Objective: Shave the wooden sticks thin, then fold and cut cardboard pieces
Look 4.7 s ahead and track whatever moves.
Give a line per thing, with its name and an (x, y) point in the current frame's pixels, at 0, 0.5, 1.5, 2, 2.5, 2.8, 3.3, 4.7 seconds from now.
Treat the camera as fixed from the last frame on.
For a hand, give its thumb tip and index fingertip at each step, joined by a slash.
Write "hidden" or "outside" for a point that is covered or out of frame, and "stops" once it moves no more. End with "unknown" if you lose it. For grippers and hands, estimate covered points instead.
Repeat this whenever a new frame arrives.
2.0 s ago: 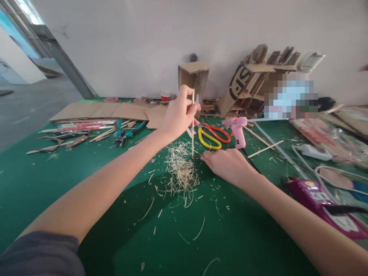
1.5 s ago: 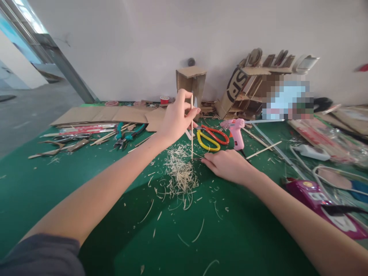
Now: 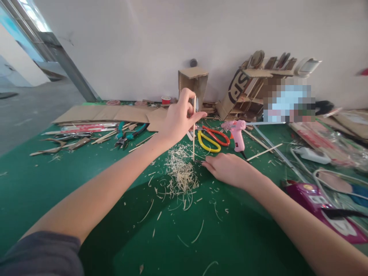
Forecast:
thin wooden stick: (194, 128) (194, 128) (194, 126) (195, 143) (192, 136) (200, 130) (196, 133) (195, 132)
small craft knife: (201, 159) (200, 161) (204, 153) (206, 149) (205, 154) (202, 154) (201, 148) (200, 136)
left hand: (204, 115)/(199, 100) (205, 115)/(199, 99) (197, 126)/(194, 136) (195, 145)/(188, 153) (181, 121)/(176, 125) (199, 107)/(192, 113) (202, 113)/(199, 110) (200, 115)/(204, 108)
right hand: (204, 163)/(211, 167) (204, 162)/(211, 165) (210, 149)/(213, 155) (212, 148)/(212, 150) (207, 156)/(208, 155) (205, 157)/(205, 157) (211, 151)/(203, 149) (216, 147)/(201, 134)

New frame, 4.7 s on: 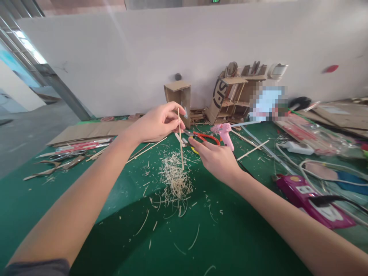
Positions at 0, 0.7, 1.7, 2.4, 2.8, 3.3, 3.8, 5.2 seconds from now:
small craft knife: (188, 142) (183, 162) (184, 155) (183, 153) (184, 155) (185, 163) (186, 164) (188, 153)
left hand: (182, 124)/(186, 117) (179, 123)/(184, 116) (183, 125)/(182, 117) (181, 124)/(182, 115) (180, 122)/(181, 114) (178, 122)/(180, 112) (179, 123)/(182, 110) (185, 123)/(188, 113)
right hand: (204, 151)/(189, 140) (198, 159)/(183, 150) (202, 159)/(184, 149) (200, 158)/(184, 147) (200, 160)/(185, 150) (200, 164)/(184, 158) (203, 164)/(185, 157) (204, 161)/(187, 150)

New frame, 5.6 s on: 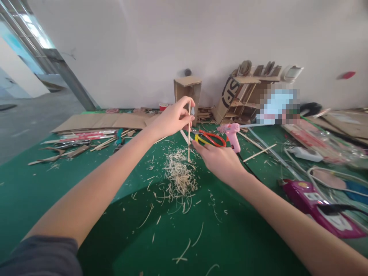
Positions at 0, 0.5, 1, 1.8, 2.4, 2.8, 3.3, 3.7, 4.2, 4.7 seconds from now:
small craft knife: (194, 149) (193, 150) (192, 151) (193, 148) (194, 146) (194, 146) (192, 154) (192, 160) (194, 147) (193, 159)
left hand: (194, 118)/(196, 109) (194, 119)/(196, 109) (191, 118)/(193, 105) (195, 117)/(192, 120) (195, 116)/(192, 119) (194, 116)/(193, 119) (193, 116)/(194, 119) (192, 116)/(194, 118) (192, 116)/(196, 119) (193, 116)/(198, 118)
right hand: (210, 156)/(194, 143) (209, 157)/(194, 145) (208, 156)/(193, 146) (210, 153)/(194, 141) (209, 153)/(193, 141) (208, 153)/(194, 142) (210, 158)/(193, 149) (208, 162)/(191, 155) (207, 151)/(194, 142) (206, 159)/(193, 154)

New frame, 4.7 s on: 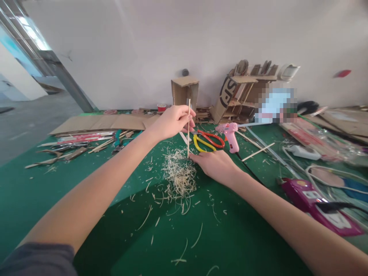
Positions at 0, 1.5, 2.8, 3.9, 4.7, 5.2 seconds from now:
small craft knife: (191, 159) (191, 157) (192, 150) (195, 153) (192, 158) (192, 149)
right hand: (205, 160)/(191, 155) (207, 158)/(191, 151) (209, 153)/(193, 143) (207, 156)/(195, 149) (205, 161)/(192, 155) (208, 155)/(192, 145)

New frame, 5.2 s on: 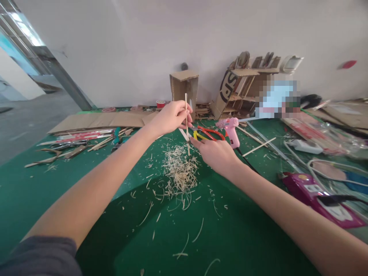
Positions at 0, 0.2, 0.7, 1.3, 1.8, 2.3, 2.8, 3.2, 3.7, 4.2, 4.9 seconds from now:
small craft knife: (192, 145) (192, 154) (192, 155) (192, 148) (192, 146) (191, 146) (192, 147) (192, 147) (192, 152) stops
right hand: (208, 151)/(192, 141) (207, 157)/(192, 151) (207, 155)/(192, 150) (205, 152)/(191, 146) (204, 150)/(192, 144) (206, 151)/(190, 144) (208, 153)/(192, 146) (207, 151)/(193, 143) (209, 156)/(192, 148) (209, 157)/(191, 150) (207, 159)/(192, 149)

